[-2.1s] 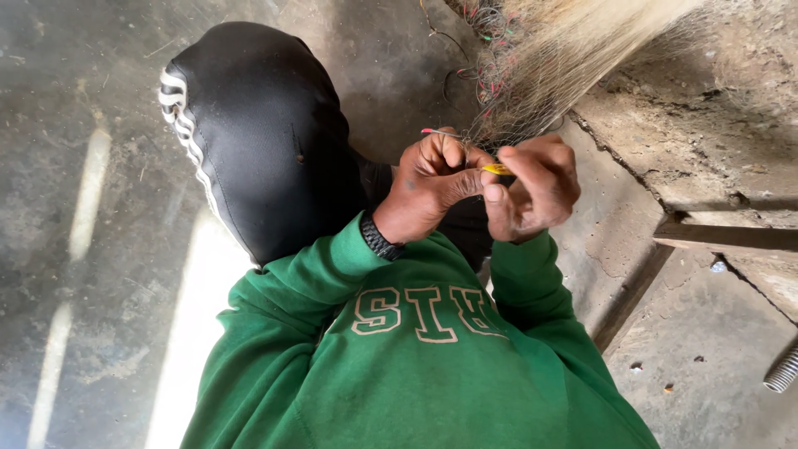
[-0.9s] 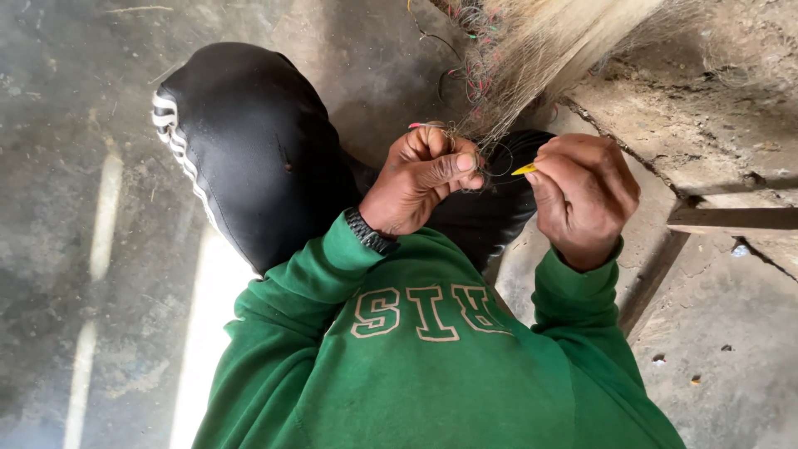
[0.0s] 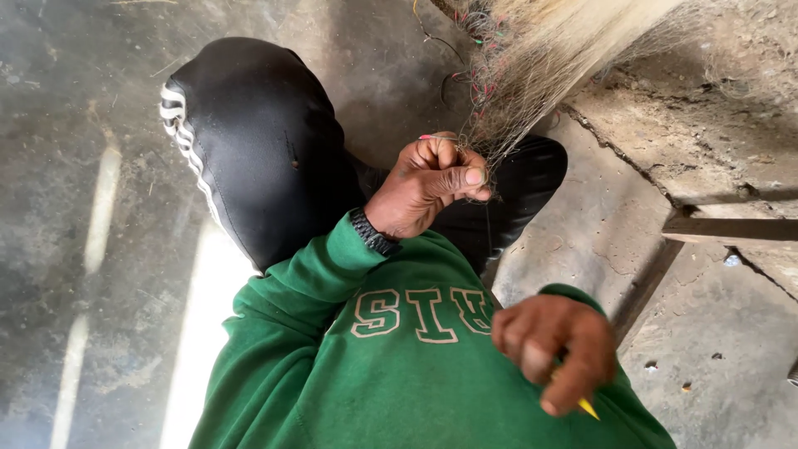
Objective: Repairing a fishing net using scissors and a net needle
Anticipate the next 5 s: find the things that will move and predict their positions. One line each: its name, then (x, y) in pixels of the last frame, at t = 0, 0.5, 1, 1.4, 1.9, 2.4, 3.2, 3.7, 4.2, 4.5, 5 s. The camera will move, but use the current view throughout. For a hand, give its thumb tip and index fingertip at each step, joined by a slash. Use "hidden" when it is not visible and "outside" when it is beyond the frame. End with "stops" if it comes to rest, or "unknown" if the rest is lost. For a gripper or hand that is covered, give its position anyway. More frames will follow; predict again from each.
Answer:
yellow net needle: (583, 404) (501, 179) (500, 181) (507, 205) (522, 178) (539, 233) (469, 234) (507, 198) (493, 195) (498, 200) (484, 200)
left hand: (478, 178)/(436, 175) (482, 189)/(447, 177) (489, 191)/(456, 178) (489, 173)/(449, 169) (480, 175)/(448, 171) (480, 179)/(447, 174) (481, 204)/(469, 168) (475, 196)/(465, 168) (486, 196)/(479, 169) (485, 194)/(475, 166) (483, 189)/(475, 174)
right hand: (582, 396)/(553, 412) (499, 181)/(506, 171) (493, 190)/(512, 162) (485, 215)/(486, 211) (525, 179)/(531, 167) (527, 247)/(522, 244) (451, 258)/(456, 220) (514, 200)/(508, 190) (486, 209)/(505, 179) (504, 211)/(501, 198) (481, 198)/(477, 179)

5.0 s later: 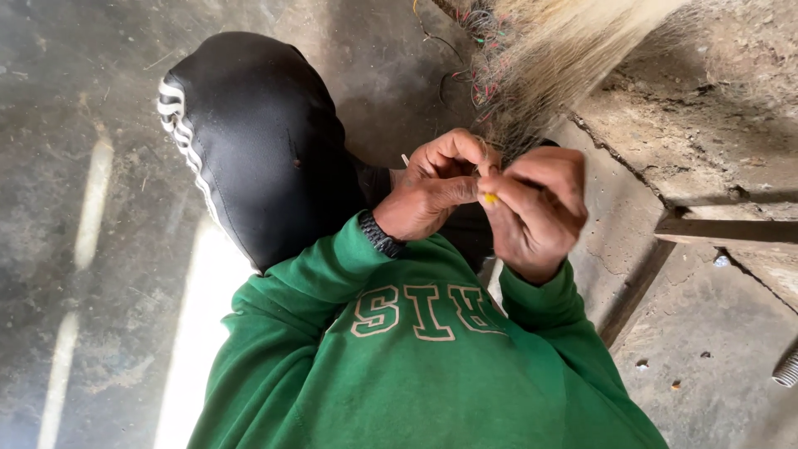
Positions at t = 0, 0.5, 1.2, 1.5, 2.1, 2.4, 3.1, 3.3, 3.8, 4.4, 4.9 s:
yellow net needle: (491, 198) (738, 222) (593, 193) (538, 161) (535, 176) (541, 169) (551, 164) (529, 181) (540, 174) (532, 157) (717, 354)
pale nylon fishing net: (549, 62) (548, 62) (575, 57) (586, 60) (584, 67) (576, 67) (567, 66) (568, 65) (565, 63) (564, 63) (553, 60)
left hand: (489, 187)/(481, 173) (482, 181)/(472, 165) (464, 191)/(464, 155) (454, 181)/(464, 142) (453, 200)/(467, 153) (451, 195)/(463, 155) (455, 198)/(464, 161) (451, 194)/(460, 160) (454, 200)/(461, 166) (464, 205)/(471, 170) (465, 188)/(455, 163)
right hand: (489, 196)/(485, 177) outside/(770, 227) (599, 203)/(594, 182) (542, 172)/(537, 132) (548, 180)/(561, 144) (542, 179)/(540, 152) (553, 176)/(560, 156) (540, 189)/(549, 152) (543, 186)/(541, 158) (532, 164)/(536, 138) (741, 357)/(722, 348)

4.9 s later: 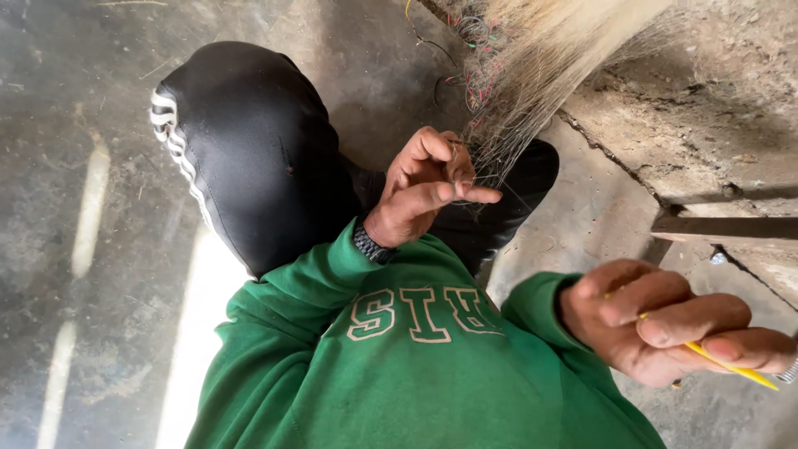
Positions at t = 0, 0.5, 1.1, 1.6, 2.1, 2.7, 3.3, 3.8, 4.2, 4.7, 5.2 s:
yellow net needle: (704, 352) (497, 321) (483, 184) (483, 183) (472, 209) (427, 354) (569, 351) (465, 362) (493, 188) (487, 171) (481, 154)
left hand: (455, 190)/(444, 166) (472, 197)/(444, 167) (488, 222)/(460, 196) (488, 213)/(459, 194) (478, 175)/(476, 183) (436, 160)/(451, 173) (442, 164)/(442, 170) (484, 201)/(447, 179) (446, 152)/(450, 144) (457, 163)/(458, 154) (459, 130)/(474, 153)
right hand: (728, 355)/(708, 346) (493, 307)/(489, 318) (484, 184)/(495, 183) (481, 182)/(495, 184) (472, 199)/(475, 198) (442, 343)/(423, 348) (620, 412)/(619, 423) (465, 391)/(466, 402) (516, 187)/(492, 180) (500, 159)/(480, 145) (481, 153)/(484, 146)

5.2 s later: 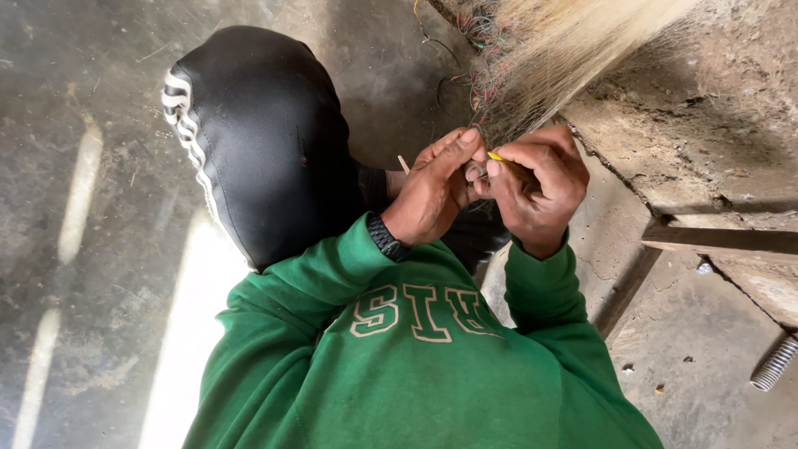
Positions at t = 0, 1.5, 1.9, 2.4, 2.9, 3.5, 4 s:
yellow net needle: (495, 156) (504, 187) (500, 194) (494, 198) (492, 196) (497, 186) (498, 185)
pale nylon fishing net: (552, 60) (552, 72) stops
left hand: (470, 131)/(484, 155) (463, 175)/(465, 163) (482, 184)/(473, 171) (476, 185)/(464, 172) (478, 190)/(470, 181) stops
right hand: (495, 155)/(498, 147) (508, 195)/(503, 173) (504, 199)/(493, 178) (494, 202)/(483, 181) (495, 200)/(489, 176) (501, 194)/(500, 188) (499, 191)/(499, 189)

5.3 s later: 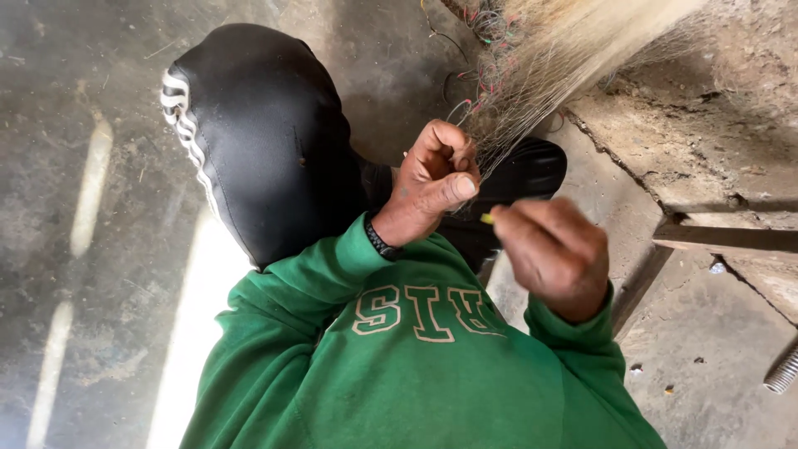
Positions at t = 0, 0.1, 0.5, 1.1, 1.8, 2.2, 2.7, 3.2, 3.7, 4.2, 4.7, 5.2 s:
yellow net needle: (487, 218) (498, 191) (534, 207) (605, 240) (556, 200) (568, 182) (536, 240) (500, 184) (501, 197) (494, 195) (569, 380) (529, 200)
left hand: (475, 181)/(462, 153) (476, 176)/(467, 151) (474, 173)/(471, 151) (484, 181)/(471, 168) (477, 198)/(475, 184) (470, 198)/(473, 188) (500, 205)/(468, 174) (496, 219)/(472, 187) (484, 185)/(492, 189) (488, 183)/(505, 182) (484, 185)/(483, 184) (486, 190)/(487, 160)
right hand: (506, 218)/(486, 217) (519, 192)/(496, 184) (509, 174)/(487, 163) (613, 256)/(627, 248) (543, 179)/(556, 187) (537, 158)/(554, 159) (495, 258)/(493, 219) (516, 185)/(508, 179) (502, 201)/(512, 190) (488, 193)/(496, 186) (574, 402)/(572, 404) (536, 195)/(531, 192)

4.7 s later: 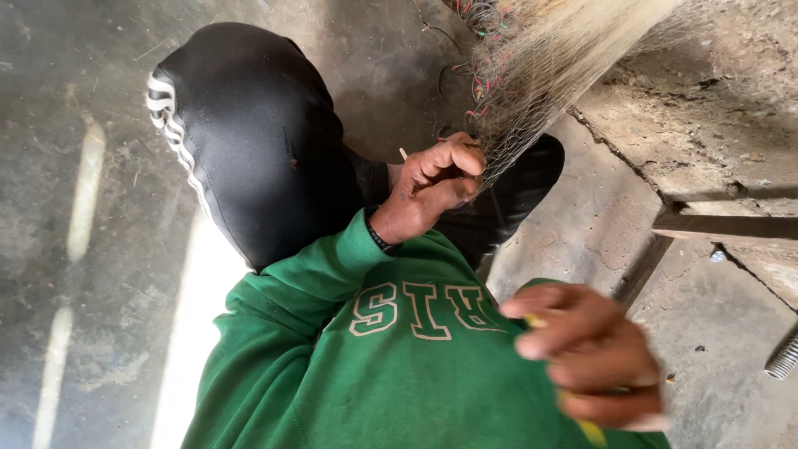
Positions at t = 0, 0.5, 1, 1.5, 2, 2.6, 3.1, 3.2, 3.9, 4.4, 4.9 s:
yellow net needle: (565, 380) (523, 197) (537, 207) (520, 204) (515, 190) (558, 193) (552, 207) (551, 207) (554, 201) (599, 227) (528, 167)
pale nylon fishing net: (546, 62) (552, 61) (555, 56) (556, 60) (557, 60) (560, 63) (559, 64) (559, 63) (559, 63) (566, 61) (571, 59)
left hand: (476, 183)/(475, 181) (479, 188)/(480, 157) (473, 168)/(464, 155) (473, 167)/(458, 158) (476, 166)/(463, 161) (475, 168)/(462, 165) (466, 156)/(449, 156) (464, 155)/(448, 155) (463, 165)/(449, 161) (461, 169)/(449, 170) (451, 182)/(446, 171)
right hand: (570, 403)/(569, 404) (530, 192)/(525, 188) (545, 206)/(541, 198) (519, 204)/(513, 195) (510, 189)/(507, 182) (578, 194)/(563, 187) (569, 204)/(559, 198) (568, 204)/(556, 198) (568, 203)/(556, 195) (600, 221)/(602, 216) (539, 159)/(540, 165)

